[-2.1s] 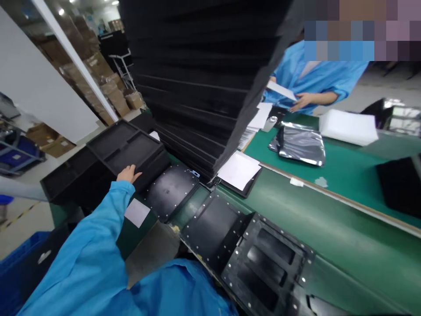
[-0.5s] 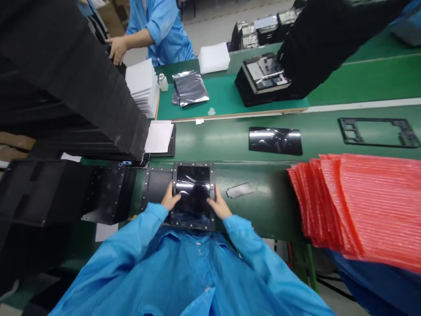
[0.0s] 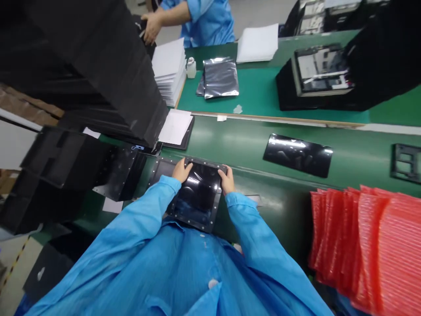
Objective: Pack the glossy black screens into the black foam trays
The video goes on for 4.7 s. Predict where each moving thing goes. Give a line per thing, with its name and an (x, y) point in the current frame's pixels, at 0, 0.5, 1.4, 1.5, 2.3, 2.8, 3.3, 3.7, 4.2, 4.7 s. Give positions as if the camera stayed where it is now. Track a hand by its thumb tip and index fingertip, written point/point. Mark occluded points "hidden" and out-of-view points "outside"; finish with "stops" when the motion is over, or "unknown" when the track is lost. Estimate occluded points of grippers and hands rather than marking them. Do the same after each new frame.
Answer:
glossy black film sheet: (199, 193) (197, 193) (185, 191) (185, 191) hidden hidden hidden hidden hidden hidden
black studded case lid: (162, 172) (162, 172) (163, 183) (161, 183) (199, 193) (197, 188) (197, 188) hidden hidden hidden
black studded case lid: (117, 173) (117, 173) (117, 173) (117, 173) (117, 173) (127, 172) (155, 186) (197, 193) (199, 193) (196, 188)
small flat metal pry tool: (254, 201) (254, 201) (254, 201) (254, 201) (254, 201) (254, 201) (254, 201) (254, 201) (248, 197) (231, 194)
left hand: (191, 169)/(188, 161) (187, 222)/(192, 225) (152, 187)/(154, 178) (158, 198)/(162, 191) (201, 226)/(204, 207) (110, 177)/(100, 175) (135, 185)/(135, 179) (177, 184)/(176, 175) (218, 212)/(212, 191) (211, 215)/(207, 183)
right hand: (218, 170)/(221, 165) (207, 174)/(202, 169) (175, 203)/(178, 201) (171, 201)/(173, 196) (261, 205)/(259, 204) (142, 193)/(146, 191) (150, 191)/(158, 189) (215, 214)/(226, 204) (239, 198)/(247, 193) (233, 194)/(232, 187)

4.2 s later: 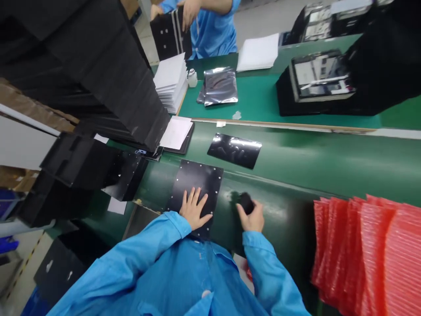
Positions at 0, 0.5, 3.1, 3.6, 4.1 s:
glossy black film sheet: (235, 150) (235, 150) (227, 132) hidden hidden
black studded case lid: (195, 197) (192, 192) (164, 184) stops
small flat metal pry tool: (245, 203) (227, 199) hidden hidden hidden
glossy black screen: hidden hidden (66, 155) (76, 161) (73, 160)
left hand: (211, 216)/(207, 195) (202, 218)/(200, 186) (65, 169)/(67, 166) (81, 166)/(80, 164) (100, 171)/(104, 168)
right hand: (235, 203)/(243, 198) (227, 199)/(227, 192) (227, 132)/(229, 137) unknown

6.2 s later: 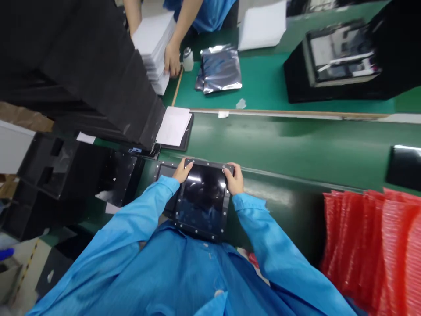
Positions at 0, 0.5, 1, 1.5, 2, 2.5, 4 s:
black studded case lid: (166, 177) (166, 177) (166, 177) (168, 187) (191, 197) (206, 199) hidden
black studded case lid: (118, 178) (118, 178) (118, 178) (118, 178) (118, 178) (118, 178) (176, 199)
left hand: (192, 162)/(191, 159) (193, 235)/(198, 230) (189, 229)/(196, 223) (161, 189)/(155, 180) (193, 243)/(198, 228) (195, 238)/(197, 220) (159, 187)/(161, 181)
right hand: (223, 170)/(224, 165) (217, 172)/(219, 163) (203, 184)/(197, 174) (199, 239)/(194, 219) (199, 207)/(197, 202) (234, 214)/(233, 207) (183, 214)/(190, 213)

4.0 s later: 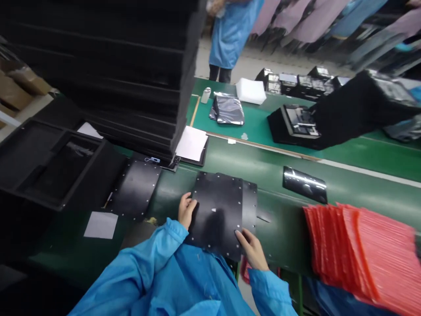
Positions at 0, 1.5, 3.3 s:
black studded case lid: (217, 213) (248, 217) hidden
left hand: (190, 200)/(187, 193) (235, 204)/(226, 184) (173, 196)/(175, 198)
right hand: (232, 229)/(228, 228) (266, 219)/(262, 207) (207, 219)/(206, 214)

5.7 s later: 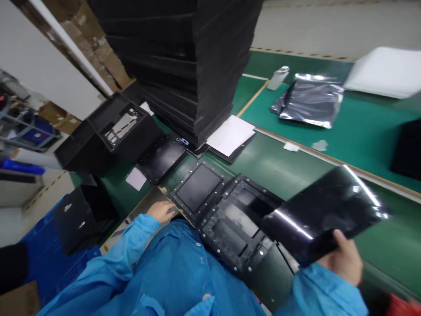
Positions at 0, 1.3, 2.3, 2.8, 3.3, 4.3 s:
glossy black film sheet: (326, 215) (241, 220) (243, 222) (244, 220) (245, 220) hidden
black studded case lid: (199, 188) (199, 188) (199, 188) (199, 188) (205, 192) (248, 226)
right hand: (327, 230)/(332, 230) (260, 236)/(274, 226) (262, 201)/(252, 193) (247, 222)/(258, 218) unknown

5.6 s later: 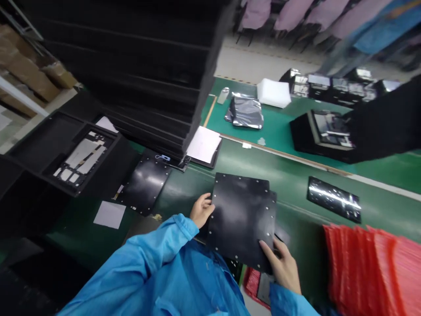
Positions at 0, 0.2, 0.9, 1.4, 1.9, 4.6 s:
black studded case lid: (240, 219) (249, 221) (243, 222) (261, 218) hidden (197, 205)
black slotted case base: (240, 222) (256, 226) (262, 226) (267, 225) stops
small flat metal pry tool: (281, 231) (281, 231) (275, 232) (273, 225) (284, 237) (284, 237)
glossy black screen with silver back: hidden hidden hidden (297, 230) (274, 228) (83, 164)
left hand: (214, 208)/(211, 195) (233, 213)/(223, 194) (239, 213)/(222, 193) (289, 257)/(280, 214) (235, 215)/(223, 197) unknown
right hand: (258, 239)/(260, 233) (272, 246)/(270, 231) (283, 240)/(281, 232) (277, 232)/(270, 223) (275, 255)/(273, 228) (311, 206)/(302, 204)

